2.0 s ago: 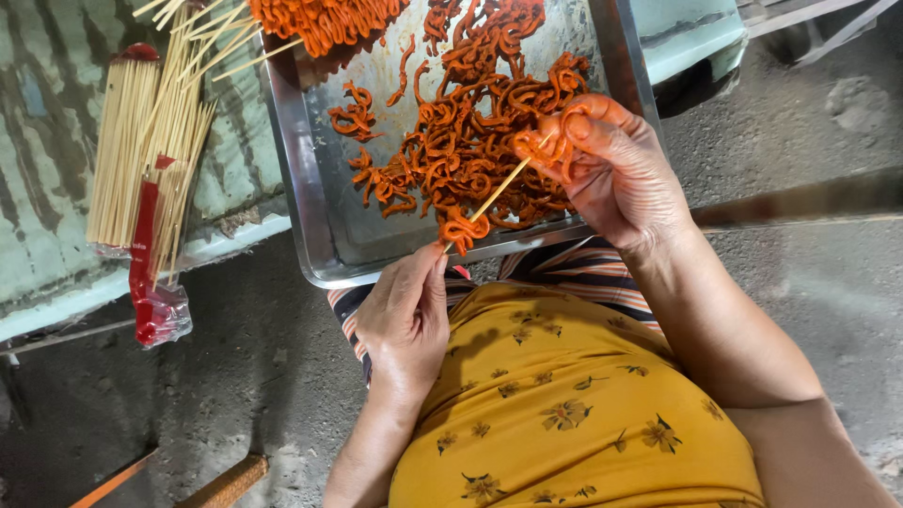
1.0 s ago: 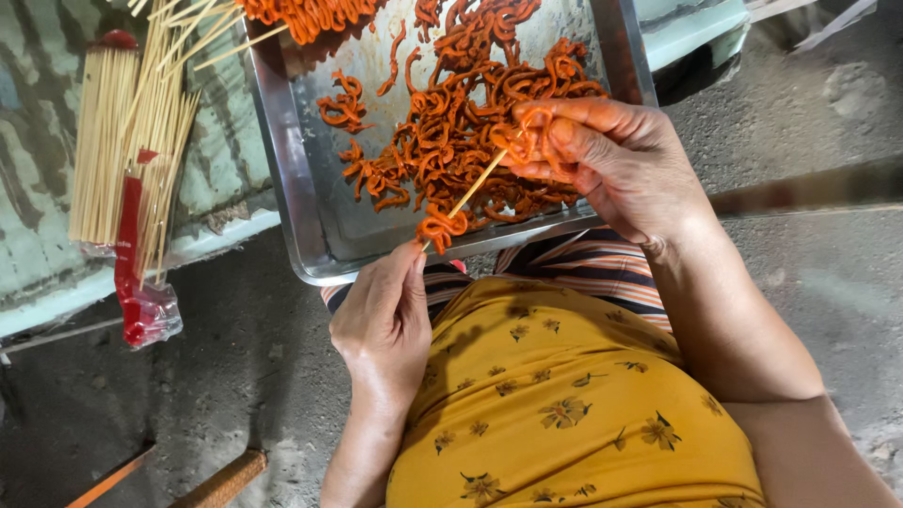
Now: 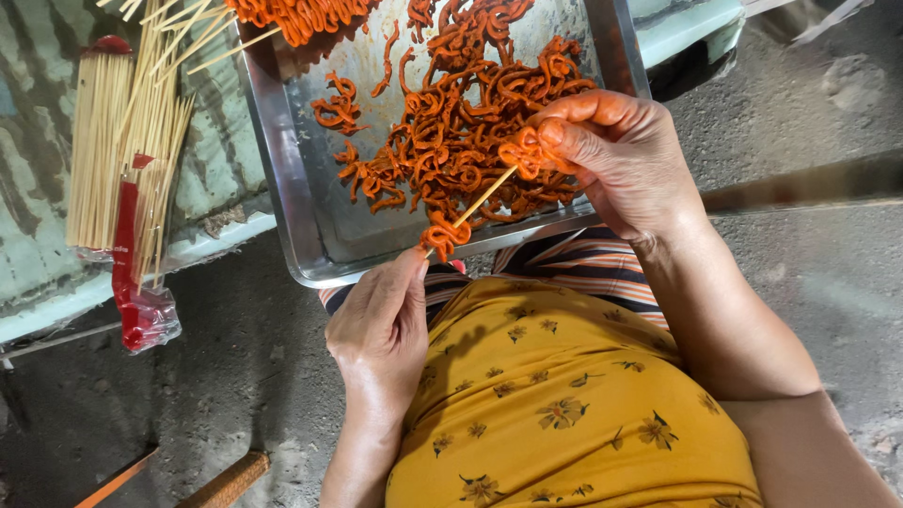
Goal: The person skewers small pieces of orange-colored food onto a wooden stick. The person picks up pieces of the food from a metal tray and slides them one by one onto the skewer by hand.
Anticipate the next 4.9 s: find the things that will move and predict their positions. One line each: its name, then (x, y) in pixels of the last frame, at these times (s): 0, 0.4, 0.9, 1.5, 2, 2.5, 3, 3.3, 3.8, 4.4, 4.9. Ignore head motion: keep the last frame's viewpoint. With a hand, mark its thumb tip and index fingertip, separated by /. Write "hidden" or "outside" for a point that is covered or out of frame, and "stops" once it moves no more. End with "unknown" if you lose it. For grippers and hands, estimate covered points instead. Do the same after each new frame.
right hand: (562, 129)/(553, 111) (556, 130)/(542, 116) (554, 135)/(551, 114) (556, 127)/(545, 108) (561, 130)/(563, 105) (565, 122)/(556, 109) (562, 134)/(566, 114) (549, 148)/(540, 126) (565, 119)/(550, 118) (557, 134)/(544, 129) (560, 135)/(544, 123)

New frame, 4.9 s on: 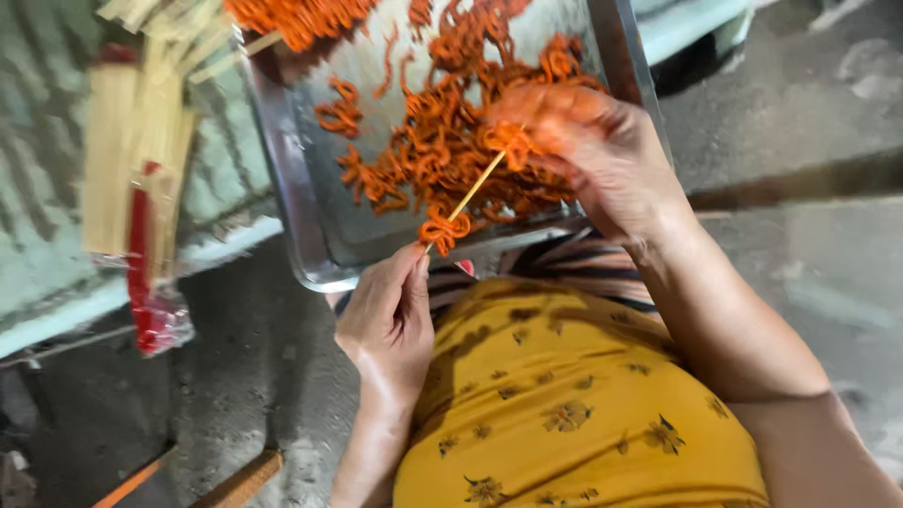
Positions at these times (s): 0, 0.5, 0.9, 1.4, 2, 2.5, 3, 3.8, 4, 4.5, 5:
wooden skewer with orange food: (467, 198) (460, 194) (467, 199) (460, 196) (460, 200) (457, 195) (457, 193) (465, 167) (476, 160) (396, 145) (343, 142)
orange food strand: (511, 143) (503, 136) (506, 143) (498, 139) (499, 139) (492, 128) (489, 138) (447, 191) (452, 189) (389, 172) (346, 167)
left hand: (422, 260)/(412, 250) (418, 258)/(408, 245) (423, 259)/(414, 250) (419, 259)/(409, 248) (418, 264)/(407, 248) (419, 262)/(411, 239) (419, 251)/(408, 237) (424, 231)/(412, 224) (427, 233)/(415, 223) (377, 218)/(371, 209) (345, 216)/(341, 208)
right hand: (549, 128)/(535, 115) (559, 120)/(538, 104) (550, 132)/(543, 109) (530, 143)/(533, 113) (528, 142)/(530, 111) (519, 149)/(513, 116) (519, 117)/(489, 112) (479, 171)/(448, 138) (459, 203)/(446, 170) (527, 197)/(516, 151) (577, 92)/(566, 81)

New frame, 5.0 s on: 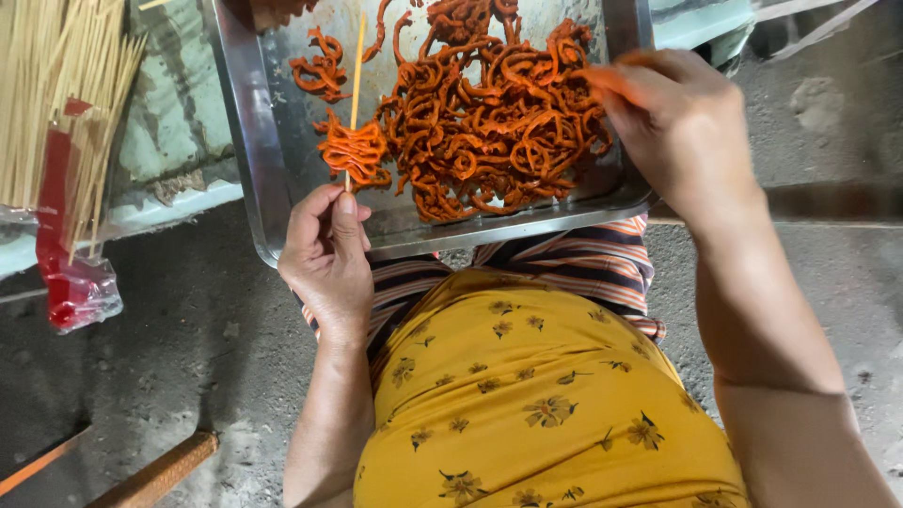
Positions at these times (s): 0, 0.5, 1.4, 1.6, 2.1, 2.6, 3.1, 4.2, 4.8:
wooden skewer with orange food: (354, 116) (354, 114) (355, 117) (358, 116) (358, 119) (399, 133) (512, 187) (514, 199) (513, 204)
orange food strand: (354, 144) (352, 144) (353, 145) (355, 143) (355, 146) (386, 160) hidden hidden hidden
orange food strand: hidden hidden hidden hidden (546, 122) (554, 123) (574, 144) (580, 140) (580, 135)
left hand: (348, 197)/(344, 187) (345, 201)/(341, 190) (347, 203)/(342, 191) (348, 202)/(343, 191) (349, 203)/(343, 191) (370, 211)/(365, 198) (453, 254)/(445, 243) (455, 270)/(451, 256) (449, 277)/(455, 255)
right hand: (609, 94)/(602, 81) (578, 85)/(584, 67) (530, 96)/(507, 60) (578, 89)/(568, 59) (545, 132)/(562, 115) (584, 139)/(567, 113) (618, 117)/(618, 81) (604, 113)/(586, 89) (599, 121)/(588, 95)

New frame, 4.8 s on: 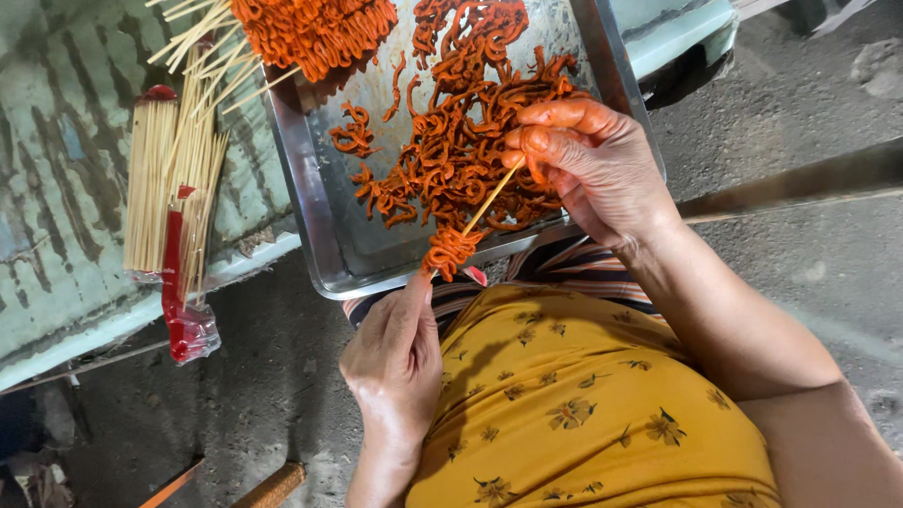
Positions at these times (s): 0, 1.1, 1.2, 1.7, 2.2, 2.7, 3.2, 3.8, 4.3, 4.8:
orange food strand: (532, 152) (511, 150) (511, 151) (509, 158) (522, 129) (505, 158) (507, 159) (517, 171) (514, 177) (513, 178)
left hand: (425, 291)/(419, 271) (420, 289)/(413, 266) (417, 286)/(411, 265) (421, 283)/(410, 272) (422, 285)/(411, 273) (423, 282)/(412, 270) (420, 284)/(411, 266) (409, 287)/(406, 267) stops
right hand: (545, 138)/(534, 116) (530, 151)/(528, 135) (531, 154)/(531, 135) (544, 161)/(536, 117) (547, 130)/(535, 120) (534, 152)/(524, 138) (536, 152)/(528, 135) (536, 163)/(533, 152) (543, 141)/(541, 135) (542, 157)/(526, 127)

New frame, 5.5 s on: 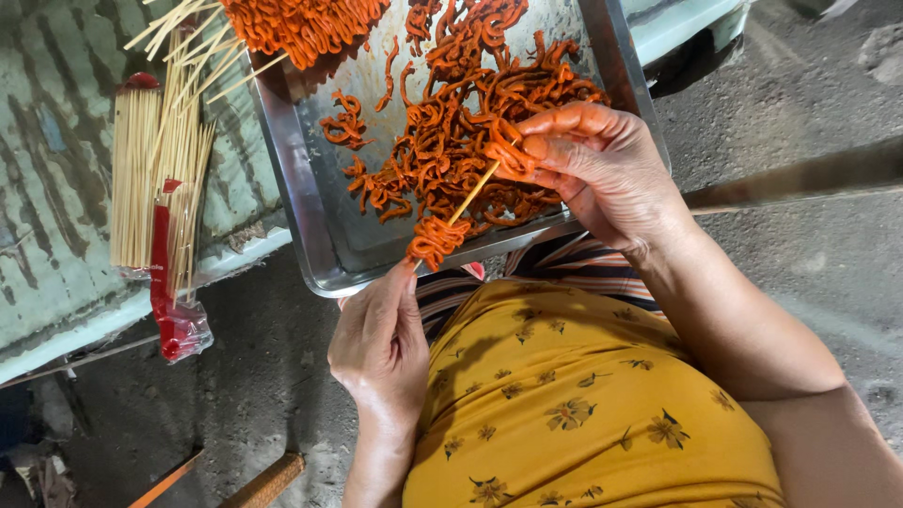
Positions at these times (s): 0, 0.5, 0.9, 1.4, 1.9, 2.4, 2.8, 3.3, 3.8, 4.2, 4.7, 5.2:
wooden skewer with orange food: (459, 213) (456, 211) (460, 214) (465, 205) (462, 192) (451, 175) (425, 158) (401, 151) (397, 149) (414, 157) (409, 150) (468, 184)
orange food strand: (509, 151) (508, 149) (512, 147) (513, 147) (474, 173) (431, 197) (415, 176) (397, 167) (393, 167) (408, 174) (406, 164) hidden
orange food strand: hidden hidden hidden hidden hidden hidden hidden (543, 145) (537, 144) (547, 125) (559, 137) (544, 138)
left hand: (413, 279)/(403, 266) (413, 277)/(403, 262) (415, 278)/(403, 263) (421, 268)/(410, 254) (417, 262)/(406, 248) (404, 254)/(396, 248) (390, 230)/(382, 223) (379, 225)/(371, 215) (375, 227)/(368, 214) (385, 231)/(378, 220) (386, 225)/(378, 212) (410, 262)/(401, 250)
right hand: (549, 145)/(543, 125) (547, 147)/(535, 123) (547, 144)/(543, 119) (536, 120)/(494, 117) (491, 160)/(465, 148) (472, 179)/(438, 141) (605, 88)/(613, 52) (548, 154)/(550, 133) (563, 145)/(558, 119) (572, 136)/(565, 113) (619, 109)/(619, 78) (560, 114)/(532, 102)

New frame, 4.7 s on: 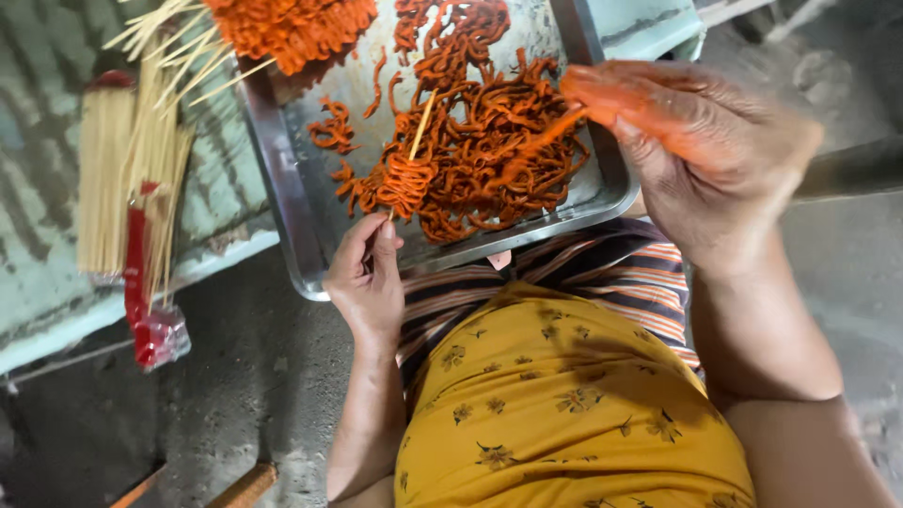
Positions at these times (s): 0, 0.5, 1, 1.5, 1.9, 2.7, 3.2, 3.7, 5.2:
wooden skewer with orange food: (412, 157) (469, 183) (479, 192) (472, 199) (464, 194) (468, 189) (444, 179) (469, 192) (473, 192)
orange food strand: (553, 133) (535, 144) (532, 150) (525, 162) (518, 151) (507, 149) (505, 140) (517, 145) (513, 154)
left hand: (390, 226)/(383, 214) (417, 255)/(409, 244) (421, 258)/(418, 245) (414, 259)/(408, 246) (410, 260)/(405, 245) (417, 255)/(411, 242) (399, 249)/(391, 235) (416, 252)/(411, 239) (418, 251)/(412, 236)
right hand: (603, 109)/(602, 82) (550, 122)/(524, 112) (544, 125)/(525, 117) (538, 138)/(518, 124) (534, 137)/(525, 121) (514, 169)/(507, 115) (545, 146)/(547, 130) (546, 128)/(544, 115) (549, 140)/(536, 124)

